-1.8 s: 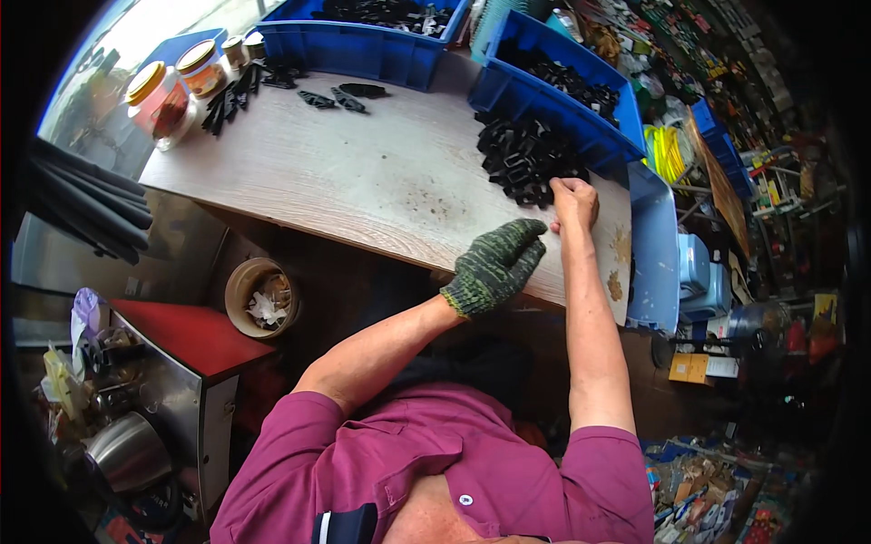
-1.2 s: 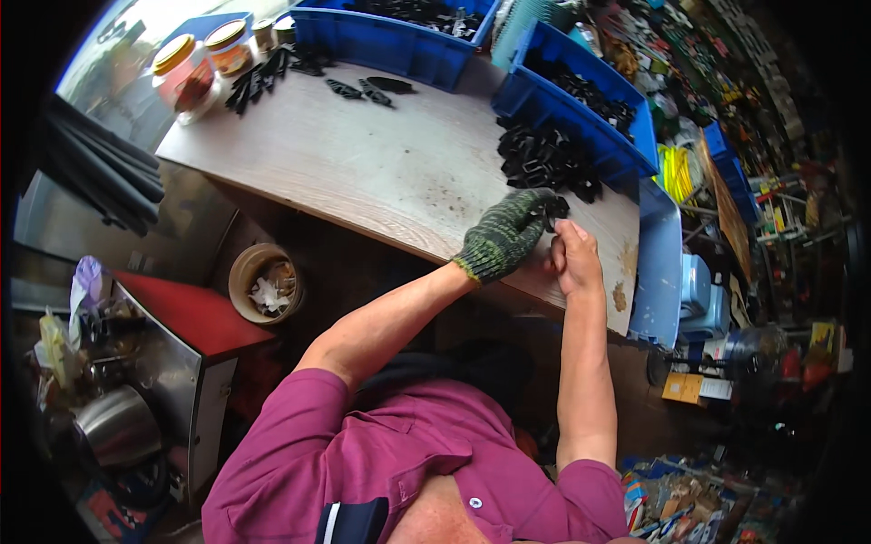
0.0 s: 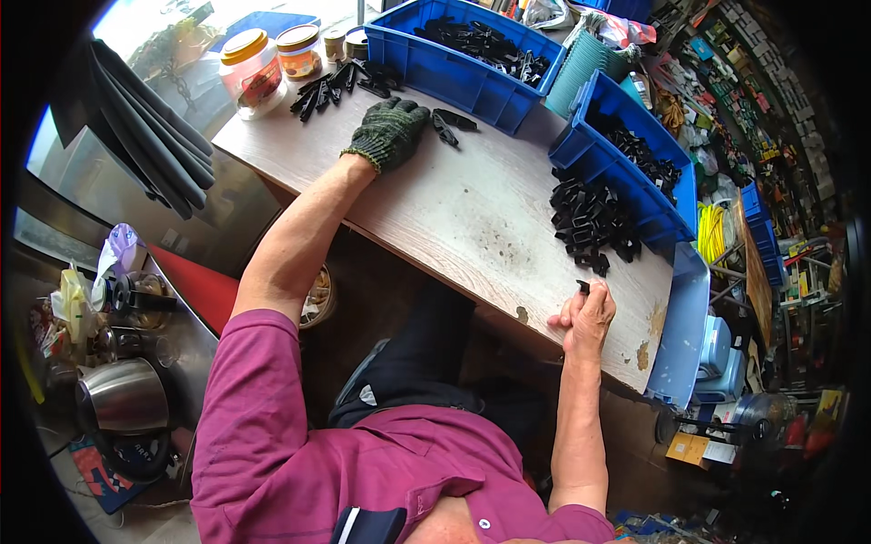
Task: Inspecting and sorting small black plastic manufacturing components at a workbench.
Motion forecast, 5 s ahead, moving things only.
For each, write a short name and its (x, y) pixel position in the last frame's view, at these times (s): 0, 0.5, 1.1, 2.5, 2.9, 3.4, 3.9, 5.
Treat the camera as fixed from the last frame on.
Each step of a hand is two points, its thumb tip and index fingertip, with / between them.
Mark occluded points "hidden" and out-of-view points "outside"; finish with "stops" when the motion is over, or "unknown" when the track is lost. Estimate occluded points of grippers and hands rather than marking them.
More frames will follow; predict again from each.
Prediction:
long black plastic piece: (423, 132) (435, 149) (579, 299) (669, 318) hidden hidden hidden hidden
long black plastic piece: (445, 131) (445, 131) (445, 131) (445, 131) (445, 131) (445, 131) (445, 131) (544, 268)
small black plastic clip: hidden hidden hidden hidden (599, 262) (603, 262) (578, 276) (579, 286)
left hand: (414, 127)/(424, 115) (430, 154)/(426, 147) (566, 294)/(568, 282) (444, 141)/(469, 124) (473, 175)/(490, 158) (498, 193)/(506, 172) (575, 281)/(577, 263) (529, 267)/(530, 253)
right hand: (597, 278)/(581, 292) (601, 277)/(582, 294) (608, 286)/(585, 290) (685, 318)/(670, 324) (626, 270)/(625, 279) (609, 264)/(608, 268) (581, 277)/(573, 280) (597, 282)/(577, 299)

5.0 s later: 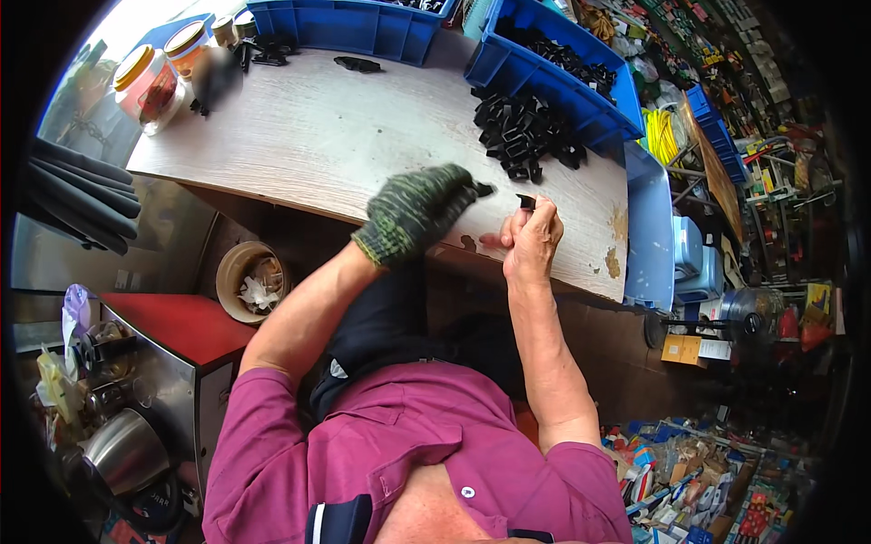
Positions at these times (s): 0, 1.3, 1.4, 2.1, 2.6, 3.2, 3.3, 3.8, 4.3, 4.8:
long black plastic piece: (480, 189) hidden hidden (522, 202) (541, 216) (636, 217) hidden hidden hidden hidden
long black plastic piece: (358, 64) (358, 64) (358, 64) (358, 64) (358, 64) (382, 72) (405, 91) (399, 115) (414, 120) (414, 120)
small black plastic clip: hidden hidden hidden hidden hidden hidden (535, 173) (535, 171) (520, 201) (523, 201)
left hand: (465, 192)/(463, 177) (527, 221)/(522, 194) (528, 217)/(521, 191) (505, 215)/(505, 198) (511, 228)/(515, 206) (374, 76)/(381, 64) (389, 92)/(398, 80) (445, 147)/(454, 129) (511, 201)/(513, 179) (494, 183)/(493, 167)
right hand: (544, 194)/(527, 215) (538, 207)/(528, 225) (538, 207)/(529, 225) (520, 211)/(517, 209) (540, 209)/(534, 222) (607, 202)/(602, 211) (580, 189)/(578, 199) (541, 174)/(544, 177) (526, 189)/(513, 196) (513, 190)/(506, 202)

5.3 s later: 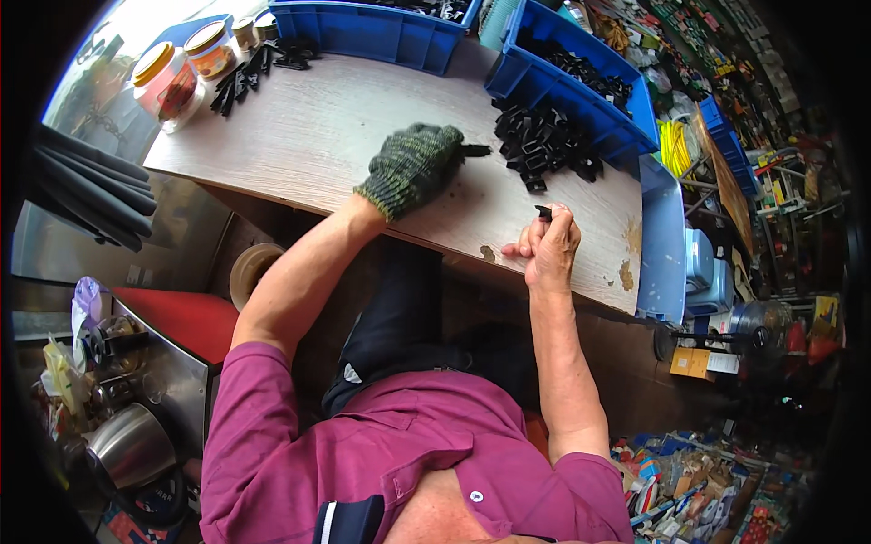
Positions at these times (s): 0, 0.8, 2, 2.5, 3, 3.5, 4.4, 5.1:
long black plastic piece: (471, 150) hidden (534, 221) stops
bunch of long black plastic pieces: (244, 76) (244, 76) (231, 88) (287, 114) (313, 105) stops
long black plastic piece: hidden hidden hidden (259, 46) (259, 46) (259, 46) hidden (390, 126)
left hand: (456, 158)/(452, 148) (539, 220)/(539, 196) (301, 58)/(286, 50) (371, 101)/(365, 79) (277, 46)/(271, 38) (265, 72)/(269, 66) (267, 50)/(266, 52) (363, 141)/(377, 127)

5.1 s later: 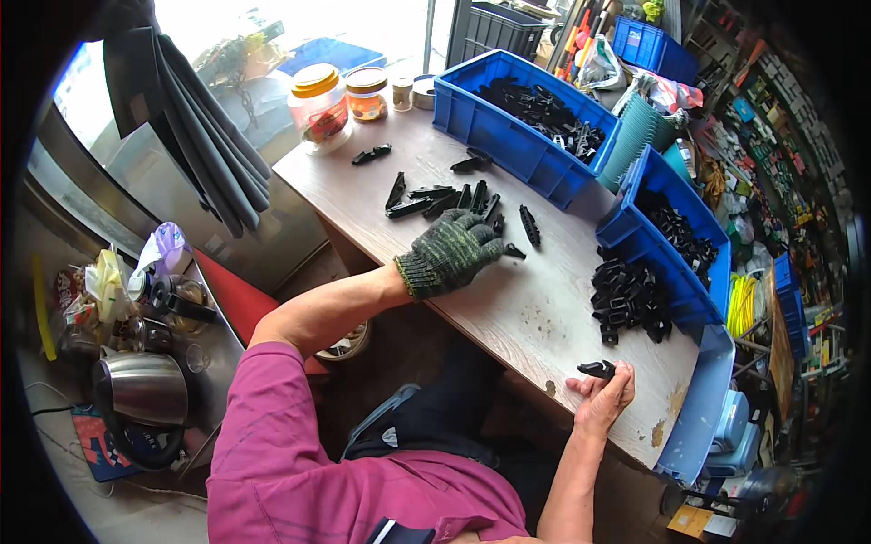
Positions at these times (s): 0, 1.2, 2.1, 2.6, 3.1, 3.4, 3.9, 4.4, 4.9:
long black plastic piece: (595, 370) (623, 371) hidden hidden hidden hidden hidden hidden hidden
long black plastic piece: (512, 252) (539, 266) (548, 290) (556, 292) (540, 291) (540, 291) (540, 291) (540, 291) (556, 305)
small black plastic clip: hidden (608, 336) (606, 334) (609, 333) (613, 337) (606, 339) (592, 343) (594, 352) (597, 360)
left hand: (483, 252)/(499, 244) (538, 279)/(535, 266) (541, 291)/(545, 279) (549, 306)/(559, 298) (559, 336)/(566, 324) (567, 349)/(571, 329) (579, 361)/(581, 343) (574, 358)/(575, 350) (542, 311)/(541, 300)
right hand: (625, 362)/(611, 371) (650, 368)/(635, 382) (605, 338)/(612, 336) (608, 339)/(613, 339) (611, 342)/(620, 338) (610, 341)/(614, 342) (594, 344)/(589, 343) (593, 345)/(583, 361) (611, 352)/(592, 364)

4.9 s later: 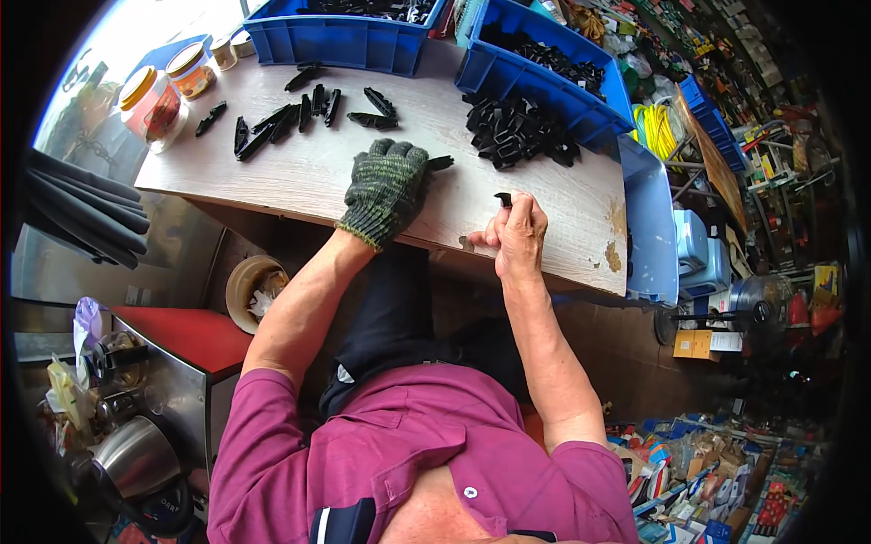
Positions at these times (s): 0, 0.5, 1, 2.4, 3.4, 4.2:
long black plastic piece: (437, 163) (501, 210) (508, 212) hidden hidden hidden
long black plastic piece: (373, 121) (373, 121) (373, 121) (373, 121) (404, 135) (509, 212)
small black plastic clip: hidden hidden hidden (527, 185) (517, 202) (520, 206)
left hand: (425, 175)/(420, 165) (485, 207)/(483, 199) (499, 204)/(497, 187) (522, 195)/(508, 194) (394, 139)/(402, 117) (493, 211)/(494, 198)
right hand: (517, 186)/(502, 206) (527, 196)/(511, 205) (525, 202)/(515, 217) (533, 191)/(522, 200) (532, 192)/(518, 214) (536, 199)/(522, 216)

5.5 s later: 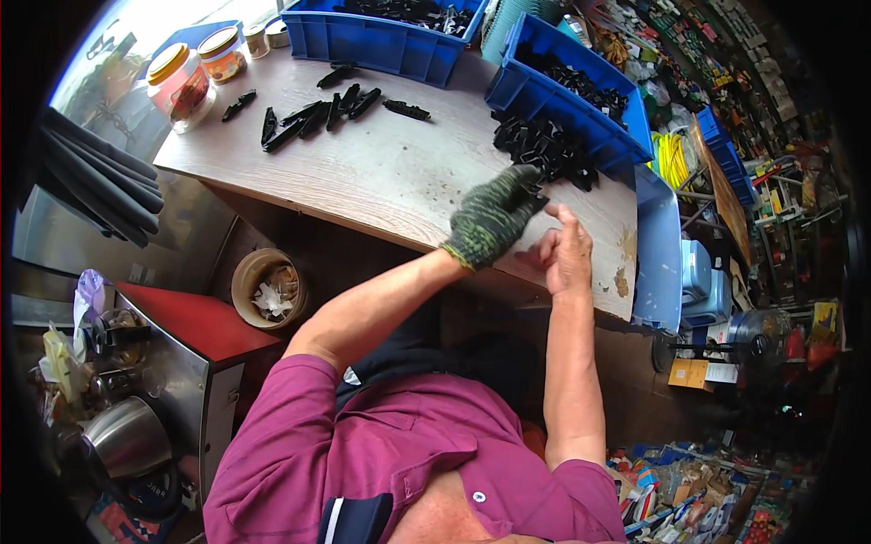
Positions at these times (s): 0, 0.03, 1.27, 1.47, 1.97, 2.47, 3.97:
long black plastic piece: (407, 109) (407, 109) (445, 144) (503, 201) (536, 236) (553, 234) hidden
small black plastic clip: (538, 203) (545, 208) (548, 231) (554, 229) (546, 235) hidden hidden
left hand: (534, 199)/(533, 173) (538, 207)/(538, 176) (440, 151)/(428, 145) (492, 206)/(488, 194) (530, 234)/(530, 221) (534, 236)/(532, 222) (528, 229)/(521, 219)
right hand: (572, 212)/(557, 218) (563, 212)/(548, 217) (563, 221)/(548, 244) (569, 220)/(551, 238) (560, 227)/(543, 240) (576, 228)/(563, 237) (542, 205)/(535, 219)

